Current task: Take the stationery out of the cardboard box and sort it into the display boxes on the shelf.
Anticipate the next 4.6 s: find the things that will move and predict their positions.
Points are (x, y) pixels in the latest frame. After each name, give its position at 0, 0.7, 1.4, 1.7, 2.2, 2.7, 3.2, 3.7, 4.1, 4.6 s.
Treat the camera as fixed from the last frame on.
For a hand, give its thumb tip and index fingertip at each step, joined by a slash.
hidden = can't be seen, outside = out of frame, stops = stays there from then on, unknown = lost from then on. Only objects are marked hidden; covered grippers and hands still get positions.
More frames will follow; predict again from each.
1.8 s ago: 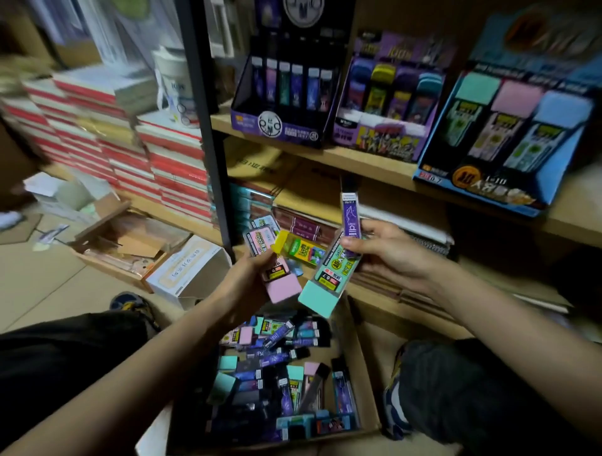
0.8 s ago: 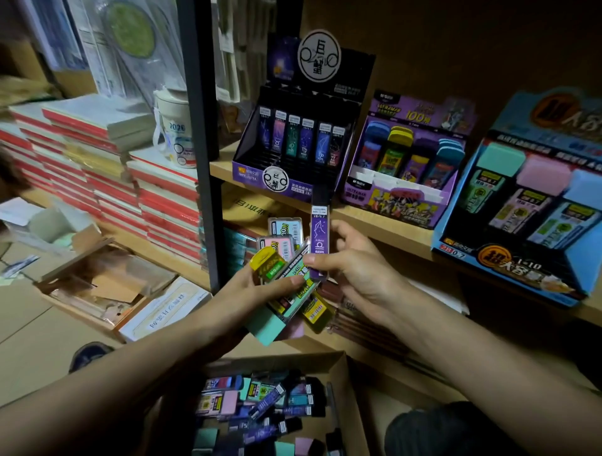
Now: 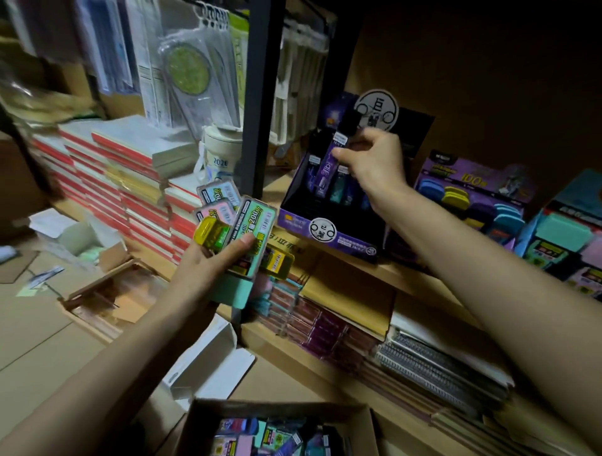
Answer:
slim purple lead tube with black cap: (334, 155) (312, 174) stops
wide mint-green lead case: (245, 252) (239, 249) (298, 247) (331, 248) (406, 266) (601, 257) (565, 259) (545, 255) (558, 257) (558, 257)
yellow lead case: (245, 248) (238, 245) (294, 244) (358, 251) (335, 245) (390, 280) (389, 286) (398, 286) (393, 288) (387, 276)
wide pink lead case: (221, 221) (212, 213) (270, 214) (299, 215) (346, 255) (382, 286) (381, 288) (390, 289) (384, 292) (368, 288)
wide light-blue lead case: (221, 197) (213, 191) (269, 195) (304, 196) (334, 210) (383, 237) (385, 237) (395, 236) (387, 235) (369, 227)
left hand: (251, 240)/(249, 227) (242, 233)/(243, 223) (306, 234)/(307, 228) (318, 216)/(335, 219) (340, 225)/(361, 231) (386, 257)/(394, 259) (388, 262)/(393, 265) (396, 263)/(402, 267) (393, 263)/(398, 264) (388, 280)/(379, 258)
right hand: (330, 150)/(337, 147) (310, 173)/(316, 178) (291, 275)/(294, 274) (342, 273)/(328, 282) (439, 276)/(430, 272) outside (567, 247)/(565, 240) (570, 238)/(573, 222) (445, 270)/(438, 280) (397, 291)/(402, 276)

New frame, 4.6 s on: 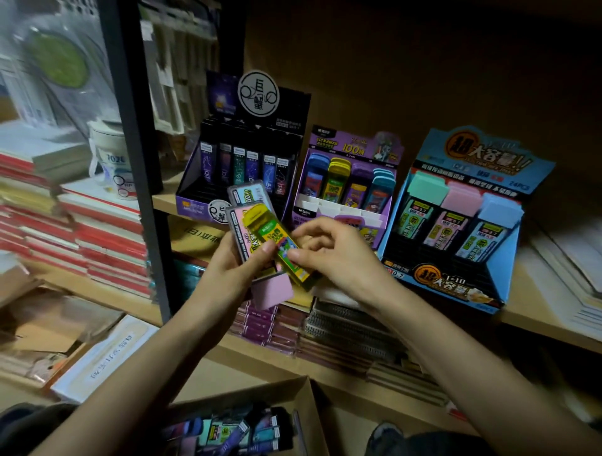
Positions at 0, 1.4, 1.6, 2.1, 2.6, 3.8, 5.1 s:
yellow lead case: (279, 244) (337, 184) (333, 187) (337, 181) stops
wide pink lead case: (260, 257) (238, 252) (237, 252) (252, 213) (199, 220) (477, 206) (463, 219)
wide light-blue lead case: (252, 199) (245, 216) (249, 219) (280, 207) (184, 237) (318, 263) (337, 282)
left hand: (272, 245)/(271, 229) (244, 237)/(248, 218) (245, 240)/(249, 220) (236, 238)/(232, 222) (190, 214)/(198, 210) (315, 239)/(322, 231) (331, 257)/(341, 249)
right hand: (284, 254)/(288, 240) (337, 185)/(347, 198) (331, 157)/(337, 165) (284, 181)/(282, 186) (238, 247)/(235, 249) (496, 189)/(502, 176) (396, 232)/(398, 235)

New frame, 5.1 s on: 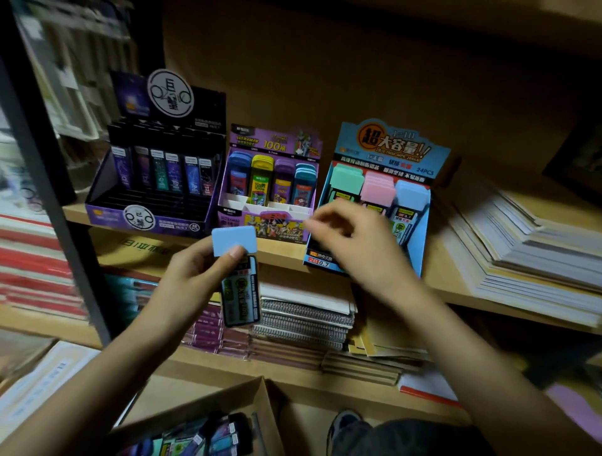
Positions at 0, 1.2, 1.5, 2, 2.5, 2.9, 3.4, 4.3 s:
wide light-blue lead case: (238, 275) (408, 215) stops
blue lead case with red label: (126, 454) (126, 454) (126, 454) (126, 454) (126, 454) (126, 454) outside outside
left hand: (237, 251)/(252, 243) (348, 263)/(344, 242) (348, 262)/(343, 242) (254, 338)/(253, 324) outside outside/(126, 447) outside outside
right hand: (303, 222)/(307, 225) (430, 192)/(424, 185) (425, 204)/(424, 196) (328, 289)/(321, 283) outside outside/(222, 412) outside/(229, 435) outside

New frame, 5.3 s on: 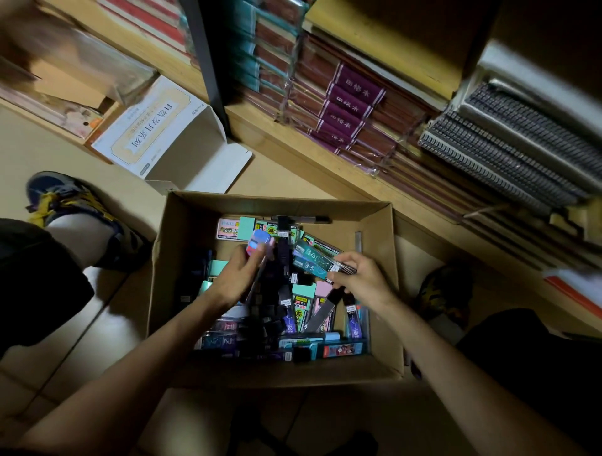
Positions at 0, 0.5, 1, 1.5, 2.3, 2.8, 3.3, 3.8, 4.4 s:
slim teal lead tube with black cap: (318, 258) (343, 267) (399, 267) outside hidden hidden hidden hidden hidden
slim blue-pink lead tube with black cap: (310, 269) (321, 273) (353, 287) (525, 172) hidden hidden hidden hidden hidden
blue lead case with red label: (258, 252) (282, 248) (398, 310) hidden hidden hidden hidden hidden hidden
wide pink lead case: (258, 268) (282, 287) (395, 425) hidden hidden hidden hidden hidden hidden
left hand: (264, 246)/(265, 249) (291, 236)/(297, 248) (427, 261)/(465, 303) unknown
right hand: (329, 275)/(330, 259) (372, 284)/(360, 262) (471, 313)/(478, 273) unknown

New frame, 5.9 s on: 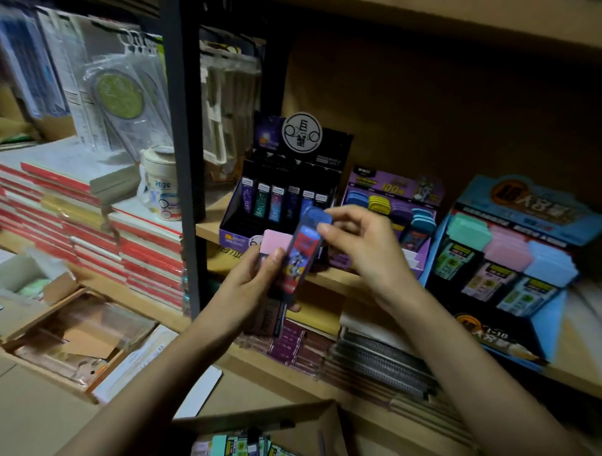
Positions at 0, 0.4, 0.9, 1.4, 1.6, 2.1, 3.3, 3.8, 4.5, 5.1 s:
blue lead case with red label: (301, 252) (372, 196) (352, 213) stops
wide pink lead case: (269, 284) (266, 273) (267, 274) (347, 308) (426, 284) (506, 277) (496, 273) stops
left hand: (280, 254)/(290, 250) (272, 245)/(283, 245) (271, 244)/(284, 244) (361, 281)/(375, 278) (427, 306)/(409, 275) (457, 313)/(419, 270) outside outside outside outside
right hand: (316, 226)/(317, 217) (388, 180)/(388, 166) (360, 202)/(367, 189) (362, 276)/(364, 268) (454, 270)/(463, 261) (531, 261)/(540, 244) outside outside/(297, 441) outside outside

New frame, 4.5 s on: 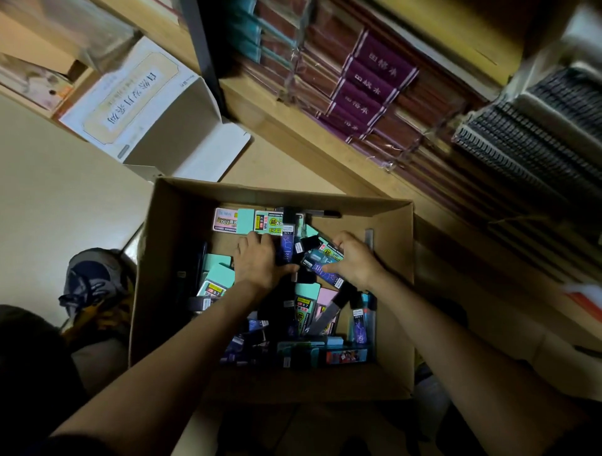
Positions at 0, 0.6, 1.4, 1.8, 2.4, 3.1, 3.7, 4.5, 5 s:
wide mint-green lead case: (323, 247) (333, 245) (359, 242) hidden hidden hidden hidden hidden hidden
slim cyan lead tube with black cap: (326, 261) (349, 281) (425, 317) hidden hidden hidden hidden hidden hidden
slim purple lead tube with black cap: (288, 240) (265, 244) (381, 158) hidden hidden hidden hidden hidden hidden
left hand: (296, 264)/(270, 239) (271, 276)/(277, 256) (386, 235)/(393, 216) unknown
right hand: (322, 268)/(332, 246) (330, 272)/(336, 252) (404, 277)/(388, 248) outside unknown

